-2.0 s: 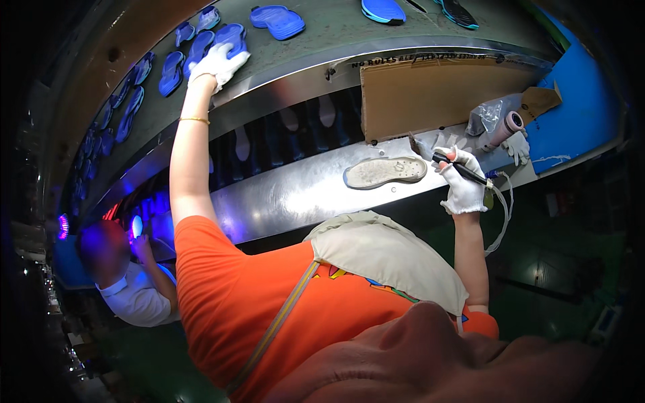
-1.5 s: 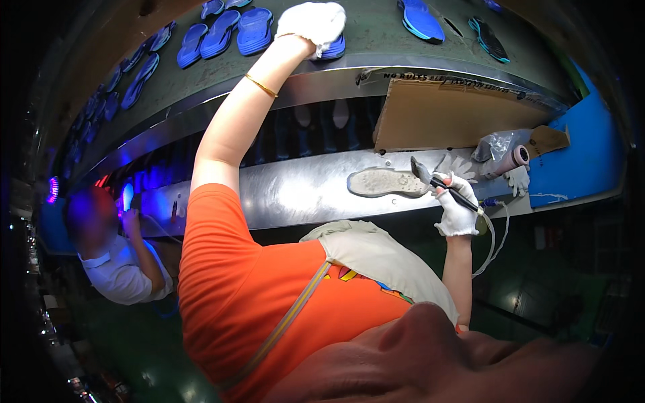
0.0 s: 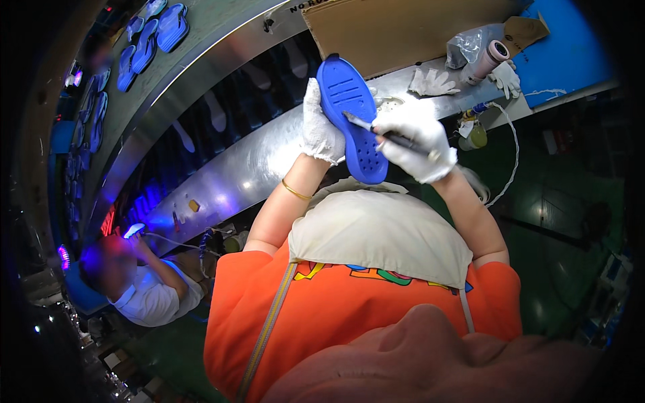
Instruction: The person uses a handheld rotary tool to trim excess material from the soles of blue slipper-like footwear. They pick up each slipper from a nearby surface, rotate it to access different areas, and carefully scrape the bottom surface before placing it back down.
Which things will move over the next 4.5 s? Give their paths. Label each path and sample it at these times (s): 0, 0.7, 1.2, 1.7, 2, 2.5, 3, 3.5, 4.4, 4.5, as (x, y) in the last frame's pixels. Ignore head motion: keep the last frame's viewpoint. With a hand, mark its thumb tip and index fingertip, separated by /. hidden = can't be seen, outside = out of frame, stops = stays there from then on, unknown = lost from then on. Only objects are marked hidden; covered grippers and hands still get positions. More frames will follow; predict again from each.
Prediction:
black-handled brush tool with hose: (393, 136) (392, 127) (411, 145) (390, 156) (390, 153) (393, 140) (390, 139) (394, 146) (415, 123) (422, 118)
blue slipper sole: (353, 119) (362, 127) (368, 140) (340, 101) (322, 88) (345, 84) (360, 94) (342, 96) (367, 126) (366, 124)
left hand: (304, 81)/(356, 77) (320, 88)/(365, 90) (337, 106)/(391, 120) (294, 94)/(365, 84) (270, 94)/(356, 71) (293, 84)/(368, 80) (344, 66)/(364, 83) (338, 63)/(362, 81) (326, 98)/(369, 89) (330, 95)/(370, 90)
right hand: (387, 135)/(383, 129) (374, 127)/(379, 110) (398, 147)/(399, 139) (374, 155)/(378, 147) (374, 152)/(379, 147) (384, 144)/(385, 137) (376, 149)/(378, 144) (382, 156)/(382, 153) (398, 122)/(403, 108) (406, 117)/(411, 104)

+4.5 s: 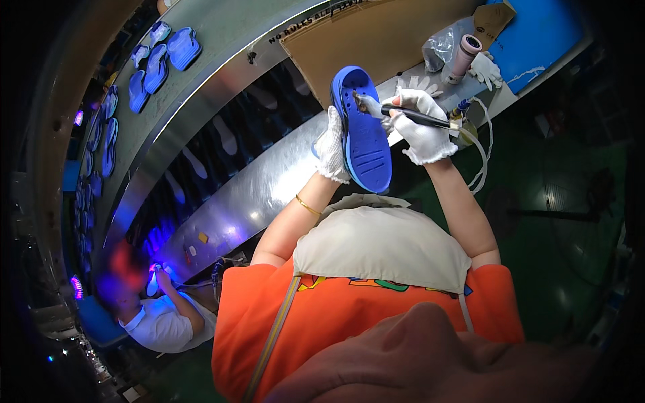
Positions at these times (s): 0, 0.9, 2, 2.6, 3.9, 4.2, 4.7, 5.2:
black-handled brush tool with hose: (407, 114) (384, 147) (374, 152) (377, 145) (389, 141) (402, 136) (373, 144) (383, 105)
blue slipper sole: (362, 130) (339, 115) (334, 91) (331, 87) (358, 127) (354, 130) (332, 106) (337, 114)
left hand: (327, 108)/(361, 100) (300, 97)/(344, 87) (292, 94)/(341, 82) (290, 83)/(340, 73) (350, 99)/(365, 116) (339, 98)/(357, 116) (297, 102)/(336, 96) (304, 113)/(340, 101)
right hand: (394, 115)/(396, 103) (371, 151)/(369, 145) (365, 158)/(364, 154) (364, 155)/(362, 143) (380, 155)/(377, 151) (398, 150)/(392, 143) (356, 150)/(350, 146) (363, 104)/(365, 96)

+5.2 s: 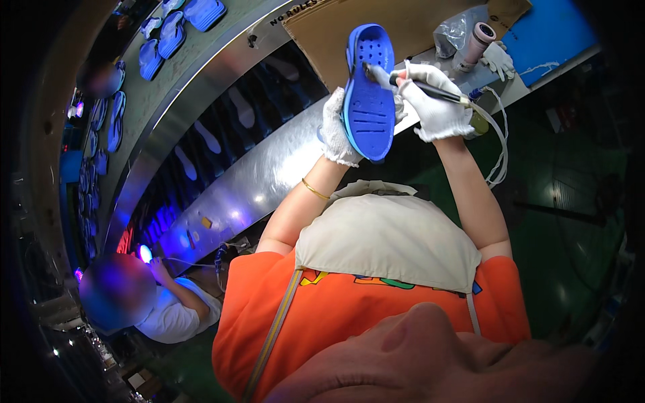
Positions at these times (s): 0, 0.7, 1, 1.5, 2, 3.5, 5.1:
black-handled brush tool with hose: (419, 87) (419, 77) (421, 112) (427, 55) (393, 73) (430, 106) (382, 140)
blue slipper sole: (369, 93) (363, 86) (354, 82) outside outside hidden hidden
blue slipper sole: (205, 12) (205, 12) (205, 12) (205, 12) (205, 12) (243, 50) (354, 139)
left hand: (338, 89)/(373, 80) (334, 76)/(373, 76) (324, 71)/(361, 69) outside (206, 6)/(199, 9) (238, 47)/(255, 35) (307, 103)/(355, 97)
right hand: (401, 84)/(402, 77) (404, 76)/(405, 68) (410, 108)/(404, 104) (413, 59)/(421, 49) (386, 81)/(391, 68) (420, 106)/(420, 92) (368, 145)/(368, 130)

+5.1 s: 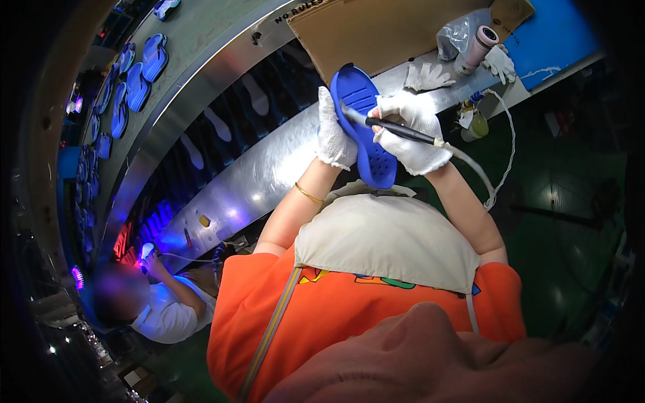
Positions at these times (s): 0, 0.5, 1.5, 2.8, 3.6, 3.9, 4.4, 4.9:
black-handled brush tool with hose: (393, 128) (413, 142) (390, 135) (396, 136) (399, 110) (391, 119) (386, 139) (389, 141)
blue slipper sole: (363, 127) (364, 139) (313, 85) (340, 103) (364, 126) (356, 120) (339, 111) (337, 85)
left hand: (316, 89)/(364, 86) (325, 113)/(380, 119) (259, 97)/(345, 61) (333, 64)/(360, 80) (333, 100)/(372, 96) (315, 95)/(361, 89) (298, 91)/(349, 81) (292, 90)/(351, 73)
right hand: (378, 133)/(380, 117) (396, 145)/(399, 138) (378, 140)/(381, 132) (386, 143)/(387, 142) (383, 111)/(388, 96) (374, 125)/(376, 111) (369, 145)/(368, 133) (372, 147)/(374, 139)

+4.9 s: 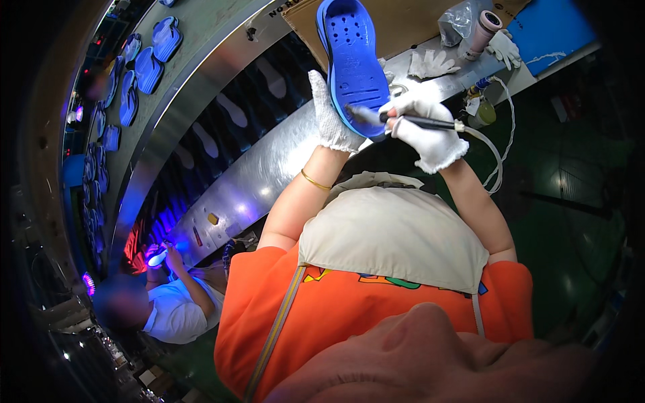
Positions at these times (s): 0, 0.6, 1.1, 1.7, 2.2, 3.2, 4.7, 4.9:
black-handled brush tool with hose: (407, 120) (400, 129) (403, 122) (397, 123) (424, 119) (414, 90) (425, 101) (406, 104)
blue slipper sole: (355, 66) (354, 66) (353, 63) (384, 98) (374, 113) (360, 90) outside outside
left hand: (310, 73)/(365, 57) (307, 66)/(363, 56) (312, 51)/(363, 48) (373, 72)/(387, 92) (368, 79)/(385, 105) (325, 91)/(363, 81) outside (193, 9)/(182, 1)
right hand: (391, 127)/(392, 119) (389, 134)/(388, 130) (389, 133)/(391, 122) (390, 137)/(385, 132) (418, 134)/(413, 129) (391, 93)/(390, 85) (412, 102)/(413, 94) (393, 109)/(392, 101)

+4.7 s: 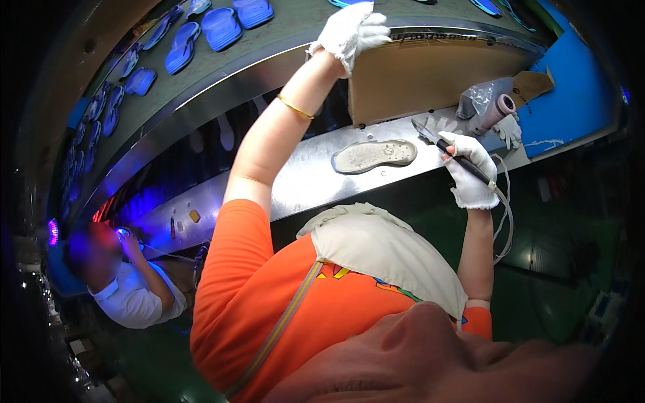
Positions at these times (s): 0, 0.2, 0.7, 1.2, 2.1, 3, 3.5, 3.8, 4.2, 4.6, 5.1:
black-handled brush tool with hose: (456, 157) (441, 156) (430, 158) (440, 168) (428, 166) (423, 192) (423, 208) (420, 198) (423, 189) (419, 194) (417, 184)
blue slipper sole: (253, 10) (253, 11) (254, 14) (257, 22) (396, 175) (390, 180) (392, 180) (382, 145) (368, 120) (396, 130) (393, 143)
left hand: (361, 10)/(370, 12) (288, 3)/outside (244, 10)/(236, 8) (268, 17)/(239, 13) (359, 122)/(401, 129) (360, 128)/(402, 144) (366, 155)/(409, 178) (339, 128)/(410, 138) (312, 120)/(402, 114) (358, 119)/(409, 125) (397, 111)/(404, 131)
right hand: (444, 155)/(449, 150) (428, 157)/(432, 151) (419, 162)/(423, 153) (428, 168)/(433, 160) (422, 166)/(423, 163) (406, 190)/(411, 182) (413, 204)/(417, 199) (405, 196)/(410, 190) (409, 191)/(412, 186) (406, 199)/(408, 196) (406, 196)/(408, 195)

